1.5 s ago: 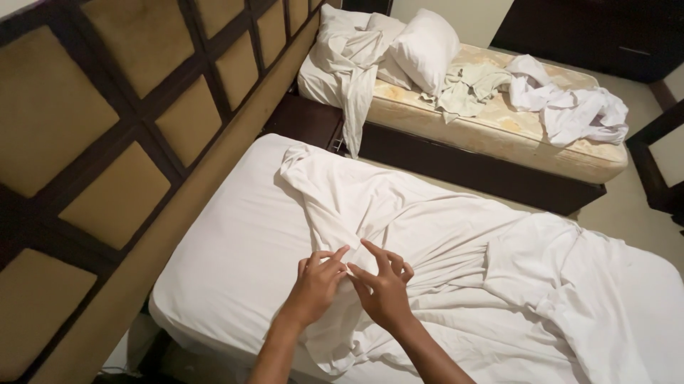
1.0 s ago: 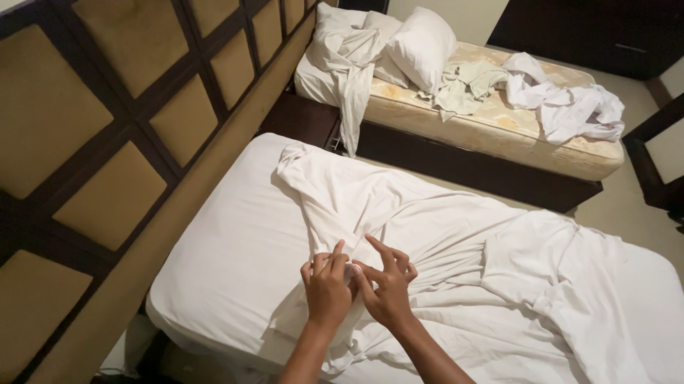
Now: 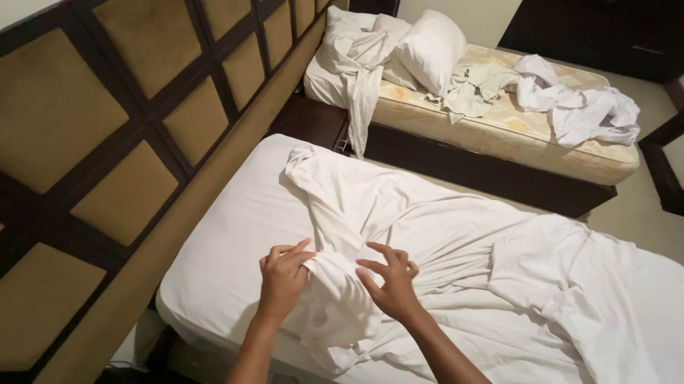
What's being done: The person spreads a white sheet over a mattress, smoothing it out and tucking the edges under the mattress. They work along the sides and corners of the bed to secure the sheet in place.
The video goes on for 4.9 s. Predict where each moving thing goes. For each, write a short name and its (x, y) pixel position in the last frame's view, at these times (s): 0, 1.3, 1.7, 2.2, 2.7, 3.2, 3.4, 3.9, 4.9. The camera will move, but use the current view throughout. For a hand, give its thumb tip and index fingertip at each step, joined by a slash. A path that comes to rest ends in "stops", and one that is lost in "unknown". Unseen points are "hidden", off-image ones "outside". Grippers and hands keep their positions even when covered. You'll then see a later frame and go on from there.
white flat bed sheet: (444, 262) (440, 254) (436, 255) (433, 256) (412, 257) (363, 250) (338, 248) (308, 256) (294, 267)
left hand: (306, 267)/(313, 255) (313, 279)/(304, 290) (307, 272)/(295, 293) (298, 287)/(297, 285) (257, 311)/(260, 306) (173, 330)/(172, 332) (121, 346)/(122, 348) (5, 377)/(10, 378) (105, 352)/(106, 342)
right hand: (358, 276)/(357, 268) (338, 291)/(332, 282) (336, 289)/(333, 280) (307, 307)/(308, 294) (270, 314)/(254, 305) (195, 313)/(194, 306) (169, 333)/(162, 321) (176, 302)/(171, 296) (134, 347)/(107, 338)

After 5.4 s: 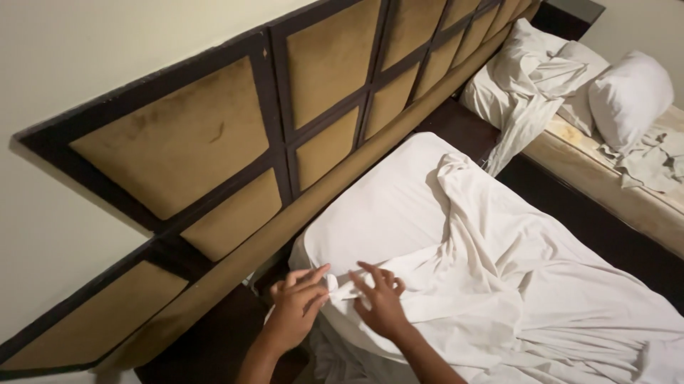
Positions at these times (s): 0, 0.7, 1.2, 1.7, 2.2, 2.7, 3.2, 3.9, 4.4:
white flat bed sheet: (518, 299) (522, 302) (526, 304) (522, 307) (510, 297) (496, 275) (467, 246) (458, 231) (445, 226)
left hand: (326, 298)/(326, 299) (347, 281)/(338, 272) (345, 280)/(345, 280) (329, 306)/(327, 303) (332, 272)/(329, 255) (313, 258)/(310, 258) (276, 259)/(272, 259) (303, 230)/(301, 229) (271, 259)/(269, 263)
right hand: (360, 303)/(349, 274) (380, 293)/(361, 262) (366, 314)/(367, 266) (371, 271)/(366, 264) (340, 262)/(335, 255) (324, 255)/(321, 248) (339, 225)/(336, 220) (317, 227)/(313, 221) (335, 222)/(329, 213)

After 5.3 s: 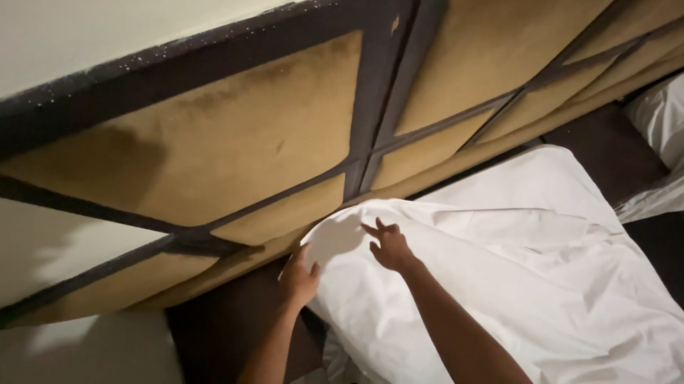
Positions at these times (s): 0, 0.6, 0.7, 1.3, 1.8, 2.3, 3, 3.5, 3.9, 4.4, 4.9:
white flat bed sheet: (534, 315) (534, 315) (534, 315) (534, 315) (534, 315) (534, 315) (534, 315) (534, 315) (534, 315) (502, 341) (539, 375)
left hand: (317, 263)/(308, 242) (350, 279)/(345, 250) (357, 285)/(353, 256) (448, 374)/(457, 337) outside outside outside outside outside outside outside
right hand: (371, 245)/(363, 222) (406, 274)/(406, 245) (421, 285)/(422, 254) outside outside outside outside outside outside outside outside

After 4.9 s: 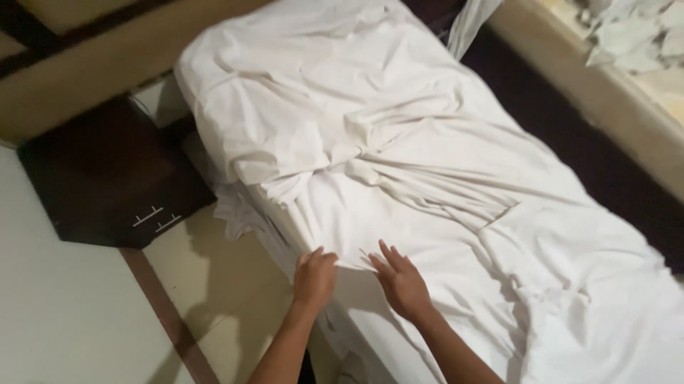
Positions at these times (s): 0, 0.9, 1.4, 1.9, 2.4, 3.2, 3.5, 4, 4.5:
white flat bed sheet: (390, 176) (474, 326) outside outside outside outside outside outside outside
left hand: (332, 262)/(335, 257) outside outside outside outside outside outside outside outside
right hand: (377, 273)/(372, 255) outside outside outside outside outside outside outside outside

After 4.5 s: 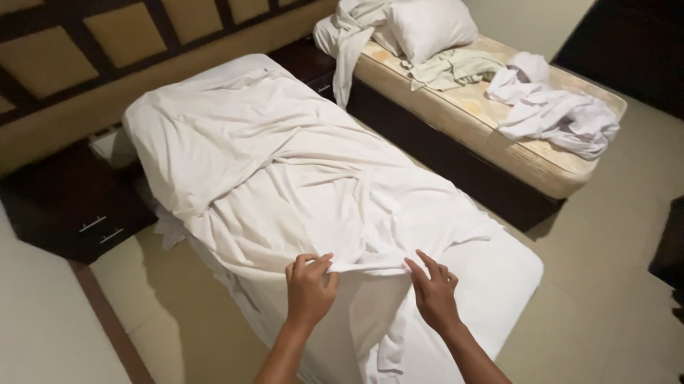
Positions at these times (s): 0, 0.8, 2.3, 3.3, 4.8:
left hand: (333, 273)/(332, 263) (343, 287)/(343, 276) (326, 304)/(325, 297) (366, 327)/(364, 303) (322, 326)/(331, 310)
right hand: (413, 280)/(406, 262) (358, 291)/(353, 280) (331, 307)/(345, 267) (385, 310)/(381, 302) (375, 292)/(366, 284)

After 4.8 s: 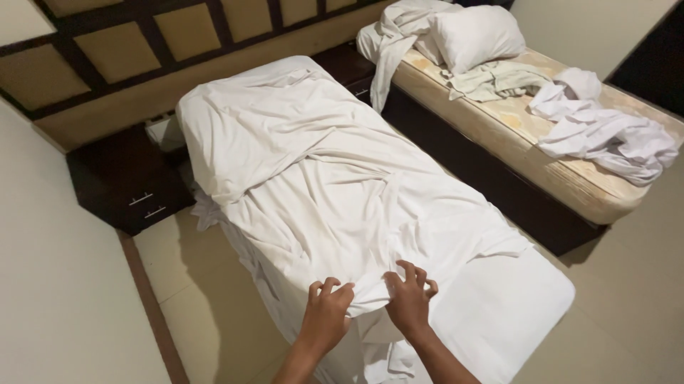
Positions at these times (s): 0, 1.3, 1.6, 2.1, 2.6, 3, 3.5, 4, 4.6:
white flat bed sheet: (342, 181) (337, 215) (336, 243) (356, 269) (354, 276) (362, 273) (398, 285) (345, 220) (345, 220)
left hand: (339, 313)/(349, 299) (323, 383)/(323, 371) outside outside outside outside outside outside outside
right hand: (393, 290)/(385, 281) (438, 337)/(431, 320) (450, 381)/(439, 361) outside outside outside outside outside outside

